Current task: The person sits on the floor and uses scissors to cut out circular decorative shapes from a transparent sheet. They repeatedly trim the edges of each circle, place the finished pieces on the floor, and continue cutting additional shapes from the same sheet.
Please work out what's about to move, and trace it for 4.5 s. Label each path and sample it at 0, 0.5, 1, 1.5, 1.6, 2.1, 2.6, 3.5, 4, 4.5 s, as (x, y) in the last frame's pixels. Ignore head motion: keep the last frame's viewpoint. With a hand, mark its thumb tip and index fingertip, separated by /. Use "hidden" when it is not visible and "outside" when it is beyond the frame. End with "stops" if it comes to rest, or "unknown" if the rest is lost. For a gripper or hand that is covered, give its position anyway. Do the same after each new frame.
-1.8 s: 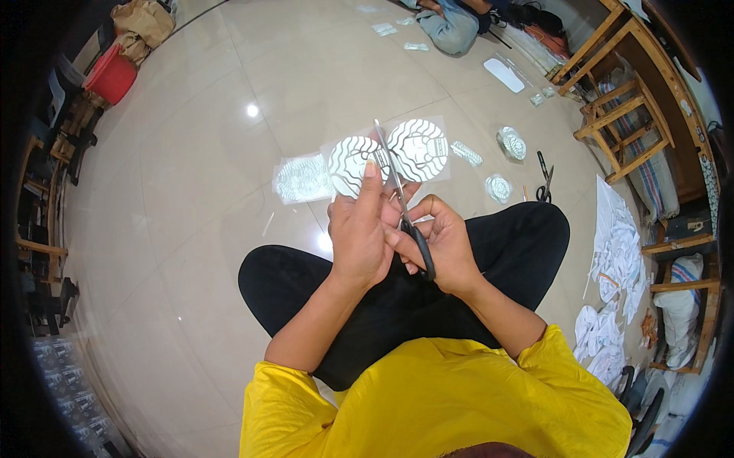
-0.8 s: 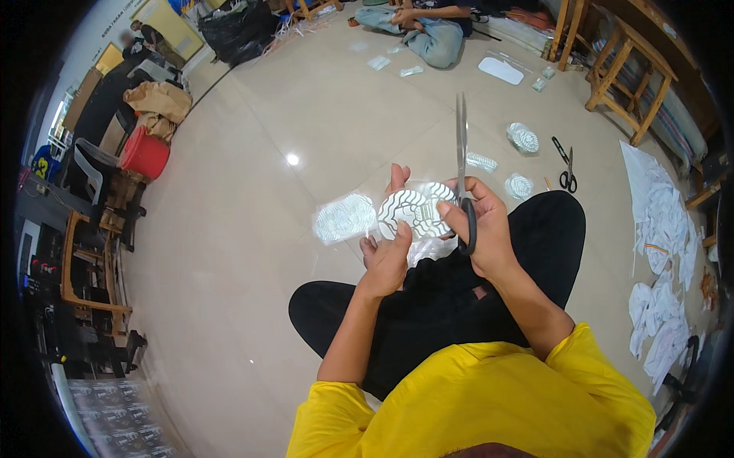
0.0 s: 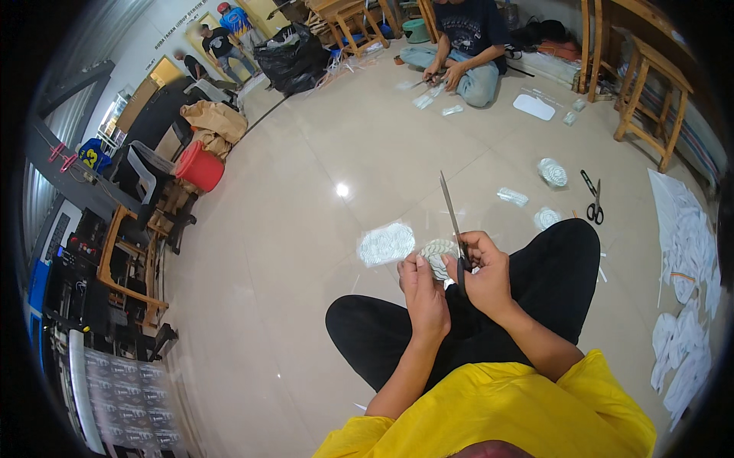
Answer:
black-handled scissors: (458, 240) (460, 248) (476, 239) (491, 227) (480, 233) (475, 245) (493, 256) (489, 250) stops
single round patterned sticker: (439, 258) (446, 265) (464, 256) (458, 239) (458, 233) (546, 221) stops
left hand: (420, 258)/(432, 249) (428, 264)/(439, 262) (460, 260)/(445, 241) (449, 244)/(438, 230) (450, 233)/(441, 220) (532, 222)/(532, 214) (535, 223)/(532, 207) (397, 254)/(380, 233) (403, 252)/(386, 229) (402, 249)/(388, 228)
right hand: (446, 258)/(456, 242) (451, 265)/(461, 249) (469, 256)/(479, 241) (482, 245)/(494, 230) (472, 253)/(484, 237) (473, 266)/(482, 248) (482, 274)/(493, 259) (477, 266)/(485, 253) stops

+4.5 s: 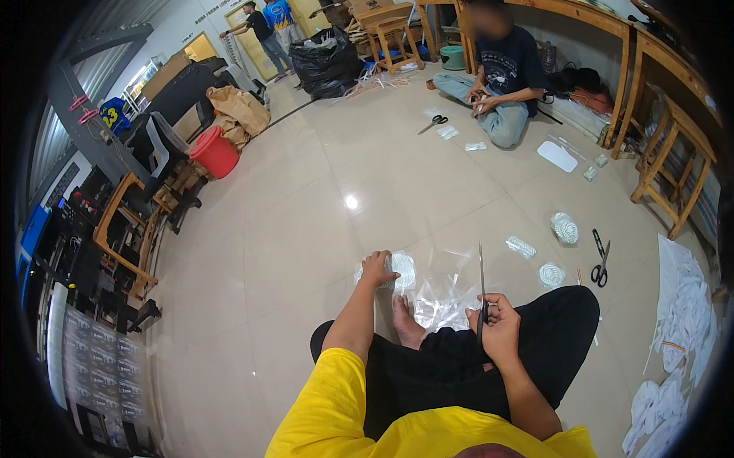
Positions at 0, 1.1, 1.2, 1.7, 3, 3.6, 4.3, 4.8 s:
black-handled scissors: (482, 298) (480, 299) (479, 299) (477, 298) (464, 319) (458, 323) stops
clear sheet with two round patterns: (389, 273) (389, 274) (389, 274) (385, 231) (383, 251) (390, 254) stops
left hand: (399, 277)/(388, 253) (396, 277)/(386, 258) (396, 276)/(385, 258) (394, 244)/(384, 232) (402, 252)/(399, 235) (407, 254)/(404, 238) stops
right hand: (468, 312)/(480, 301) (467, 314)/(478, 303) (467, 314)/(478, 303) (465, 312)/(477, 300) (452, 340)/(454, 326) (444, 346)/(450, 330) (445, 347)/(452, 334) (447, 347)/(454, 335)

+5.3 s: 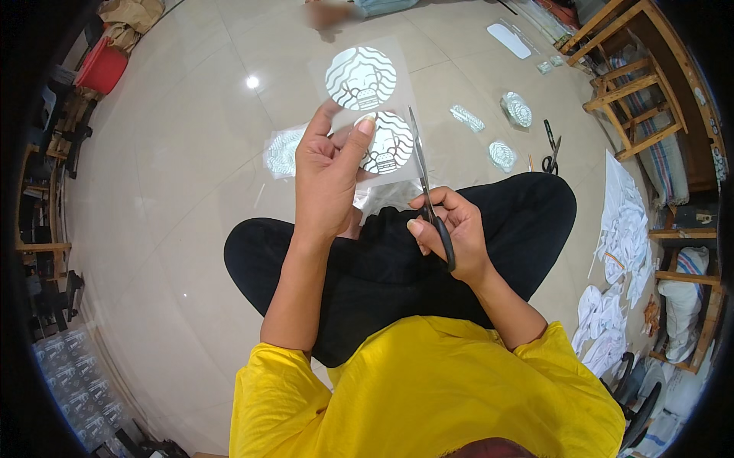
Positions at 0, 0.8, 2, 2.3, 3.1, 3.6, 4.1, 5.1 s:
black-handled scissors: (428, 197) (431, 182) (444, 160) (447, 147) (458, 101) (420, 187) (414, 188) (419, 175)
clear sheet with two round patterns: (372, 110) (383, 118) (400, 133) (402, 137) (368, 128) (316, 127) (320, 128) (332, 132)
left hand: (369, 119)/(359, 98) (383, 127)/(376, 106) (400, 145)/(391, 113) (401, 147)/(395, 119) (402, 153)/(396, 123) (333, 121)/(349, 109) (340, 124)/(354, 111) (353, 130)/(371, 121)
right hand: (411, 226)/(414, 208) (414, 209)/(418, 195) (424, 185)/(428, 165) (430, 172)/(434, 156) (417, 118)/(438, 99) (400, 218)/(407, 192) (396, 222)/(402, 197) (398, 208)/(405, 186)

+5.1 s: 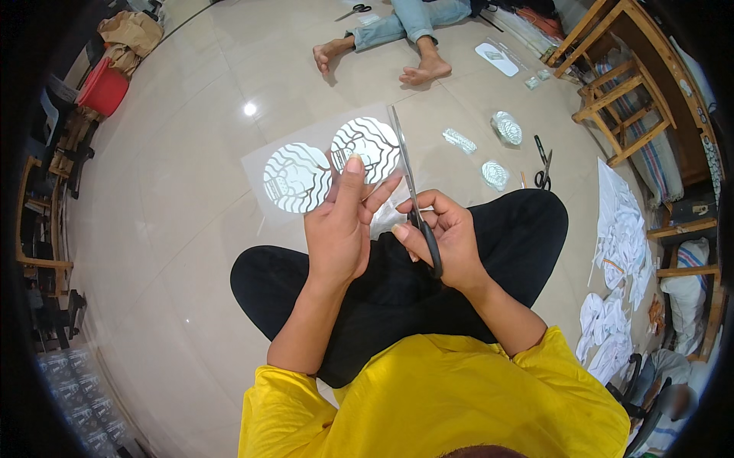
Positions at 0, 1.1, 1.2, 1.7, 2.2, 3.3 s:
black-handled scissors: (414, 200) (433, 181) (430, 204) (421, 244) (420, 241) (420, 226)
clear sheet with two round patterns: (331, 164) (361, 159) (355, 156) (355, 156) (356, 157) (366, 165)
left hand: (350, 162)/(367, 152) (363, 155)/(368, 142) (359, 152)/(362, 139) (358, 153)/(361, 138) (360, 155)/(363, 139) (361, 157)/(366, 149)
right hand: (395, 233)/(401, 212) (406, 213)/(415, 186) (409, 235)/(415, 210) (410, 275)/(413, 255) (409, 273)/(412, 253) (407, 260)/(411, 241)

